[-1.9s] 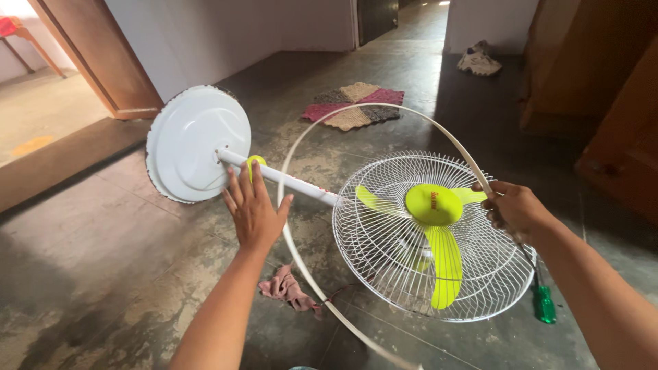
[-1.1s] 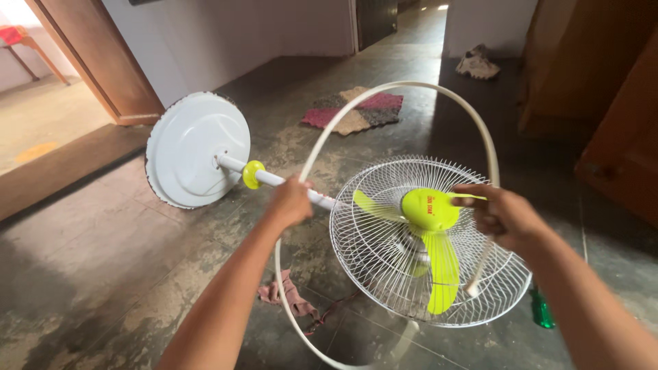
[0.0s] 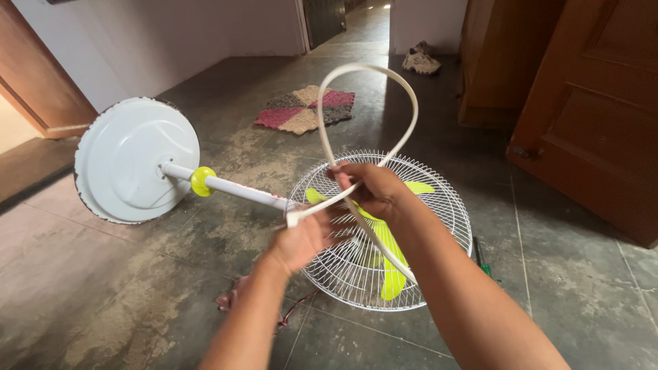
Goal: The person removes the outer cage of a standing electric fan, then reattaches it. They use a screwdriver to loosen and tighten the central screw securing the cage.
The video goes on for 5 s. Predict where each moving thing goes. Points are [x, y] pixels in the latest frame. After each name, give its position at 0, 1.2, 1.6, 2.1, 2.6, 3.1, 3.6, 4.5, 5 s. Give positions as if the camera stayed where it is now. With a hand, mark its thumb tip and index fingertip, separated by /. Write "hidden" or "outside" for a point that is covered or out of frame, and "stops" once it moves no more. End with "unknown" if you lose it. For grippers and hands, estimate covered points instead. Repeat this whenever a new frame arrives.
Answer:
white plastic cage rim ring: [355, 68] [329, 29] [348, 146] [358, 133] [396, 109] [386, 157] [382, 156] [380, 151] [381, 150]
left hand: [320, 197]/[344, 200] [345, 182]/[362, 184] [289, 179]/[304, 184] [354, 198]/[361, 206] [281, 204]/[282, 199] [272, 221]/[267, 213] [272, 232]/[268, 226] [265, 242]/[262, 237] [264, 250]/[260, 244]
right hand: [343, 168]/[336, 168] [366, 197]/[363, 200] [394, 210]/[391, 214] [367, 219]/[367, 221] [472, 191]/[493, 182] [508, 220]/[506, 206] [499, 230]/[496, 219] stops

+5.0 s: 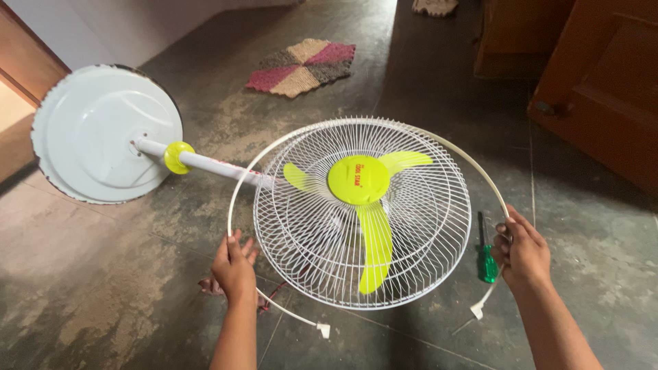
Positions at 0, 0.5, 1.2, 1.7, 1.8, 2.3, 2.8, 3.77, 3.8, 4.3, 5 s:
white plastic cage rim ring: [365, 121] [360, 123] [360, 99] [362, 112] [363, 119] [362, 115] [361, 119] stops
left hand: [232, 240]/[231, 232] [238, 242]/[238, 233] [235, 243]/[233, 233] [241, 244]/[241, 235] [243, 244]/[246, 237] [240, 244]/[240, 235] [244, 244]/[242, 235] [242, 239]/[242, 230] stops
right hand: [510, 221]/[505, 206] [492, 229]/[487, 212] [499, 221]/[500, 211] [494, 229]/[493, 220] [494, 229]/[493, 221] [496, 229]/[495, 222] stops

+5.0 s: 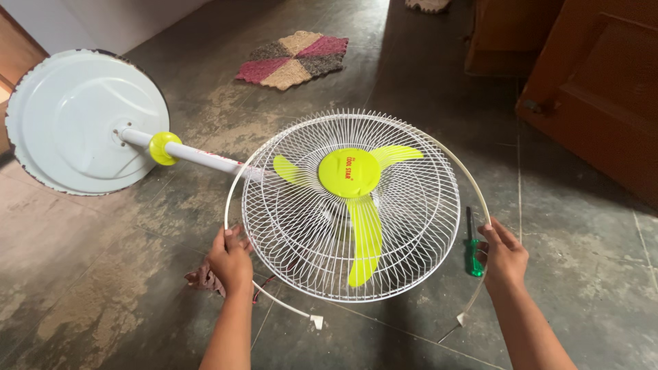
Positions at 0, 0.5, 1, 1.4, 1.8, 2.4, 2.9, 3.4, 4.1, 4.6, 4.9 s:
white plastic cage rim ring: [355, 116] [352, 117] [351, 117] [351, 118] [351, 118] [353, 120] [353, 120] [354, 126] [349, 137] [349, 147] [352, 152]
white pedestal fan with green blades: [249, 172] [249, 172] [249, 172] [249, 172] [249, 172] [249, 172] [249, 172] [251, 174] [248, 182] [249, 186] [250, 189]
left hand: [229, 231]/[229, 222] [233, 233]/[231, 223] [243, 240]/[248, 233] [252, 242]/[254, 236] [252, 244]/[258, 236] [269, 236]/[245, 229] [315, 260]/[252, 223] [335, 302]/[268, 224] [338, 292]/[268, 234] [325, 290]/[313, 270] [327, 281]/[313, 267]
right hand: [487, 227]/[488, 220] [483, 229]/[483, 221] [480, 230]/[480, 222] [473, 233]/[473, 223] [467, 235]/[466, 225] [467, 238]/[462, 226] [464, 239]/[462, 233] [460, 241]/[459, 231] [413, 286]/[440, 233] [404, 288]/[416, 242] [403, 284]/[413, 242]

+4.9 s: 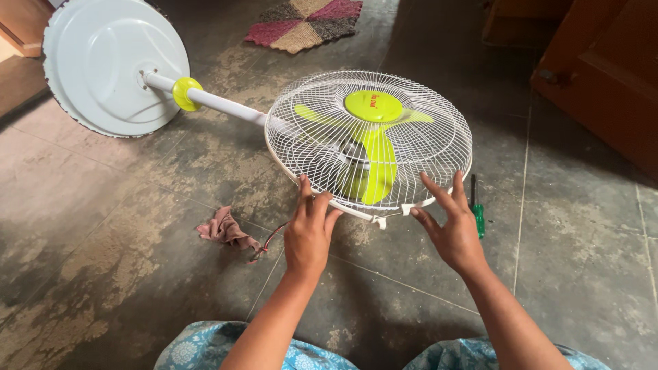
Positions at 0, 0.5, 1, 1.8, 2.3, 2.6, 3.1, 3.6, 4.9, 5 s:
white plastic cage rim ring: [370, 81] [371, 82] [372, 85] [371, 92] [344, 93] [334, 97] [331, 99] [331, 92] [345, 97] [345, 98]
front wire fan cage with green cap: [372, 123] [372, 122] [373, 121] [379, 115] [425, 88] [429, 86] [418, 106] [400, 80] [363, 131] [363, 132]
white pedestal fan with green blades: [267, 120] [269, 119] [271, 120] [271, 117] [266, 106] [266, 106] [261, 108] [261, 110] [261, 116] [261, 117]
left hand: [339, 208]/[326, 193] [336, 208]/[323, 192] [325, 203]/[313, 191] [327, 202]/[316, 193] [292, 174]/[291, 166] [267, 151]/[263, 147] [273, 156]/[271, 138] [270, 168]/[259, 146] [264, 162]/[269, 166] [266, 162]/[270, 167]
right hand: [410, 214]/[423, 174] [411, 210]/[423, 172] [410, 211]/[422, 172] [409, 206]/[421, 174] [412, 149]/[420, 100] [434, 132]/[422, 120] [383, 128]/[381, 117] [407, 93]/[382, 70] [403, 162]/[422, 126] [430, 121]/[472, 88]

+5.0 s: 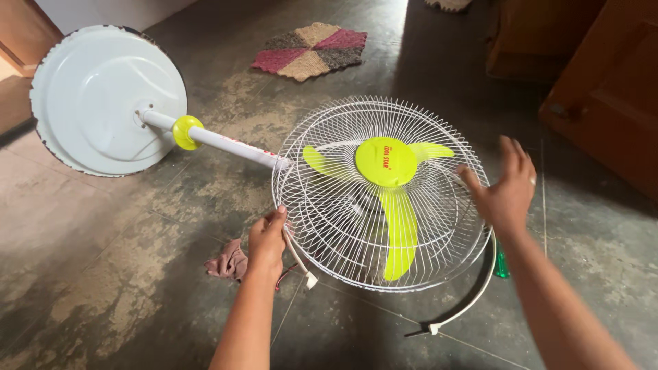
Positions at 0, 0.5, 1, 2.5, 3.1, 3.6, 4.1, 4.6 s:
white plastic cage rim ring: [365, 142] [369, 142] [370, 147] [371, 142] [373, 122] [376, 87] [377, 106] [383, 110]
left hand: [281, 209]/[285, 213] [286, 209]/[283, 202] [295, 205]/[279, 196] [272, 206]/[267, 195] [268, 201]/[268, 193] [258, 205]/[254, 198] [246, 220]/[243, 212] [249, 229]/[250, 224]
right hand: [460, 170]/[506, 139] [457, 182]/[477, 164] [456, 198]/[479, 176] [509, 201]/[499, 196] [488, 211]/[491, 197] [502, 190]/[503, 176] [505, 207]/[501, 194] [512, 214]/[507, 199]

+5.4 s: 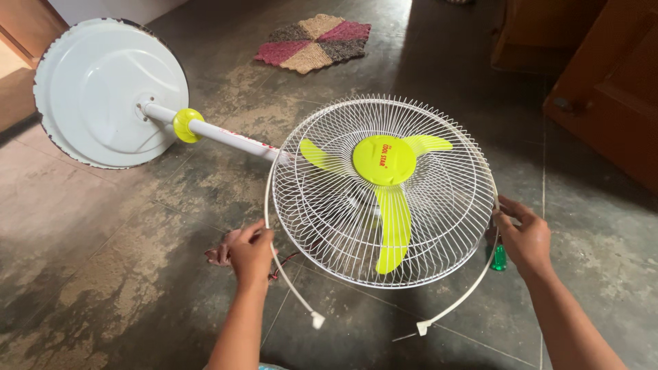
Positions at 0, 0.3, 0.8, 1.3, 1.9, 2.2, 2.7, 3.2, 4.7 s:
white plastic cage rim ring: [380, 102] [384, 103] [384, 104] [384, 105] [387, 106] [388, 108] [389, 110] stops
left hand: [270, 232]/[265, 221] [285, 233]/[279, 219] [289, 234]/[288, 226] [295, 238]/[293, 228] [305, 240]/[302, 236] [310, 236]/[309, 231] [309, 236]/[307, 232] [310, 234]/[309, 231] [311, 231]/[311, 228]
right hand: [498, 214]/[501, 198] [500, 214]/[501, 200] [498, 213]/[500, 205] [500, 216]/[497, 212] [503, 219]/[499, 216] [500, 219]/[495, 217] [502, 224]/[499, 213] [497, 226]/[498, 216] [422, 277]/[441, 257]

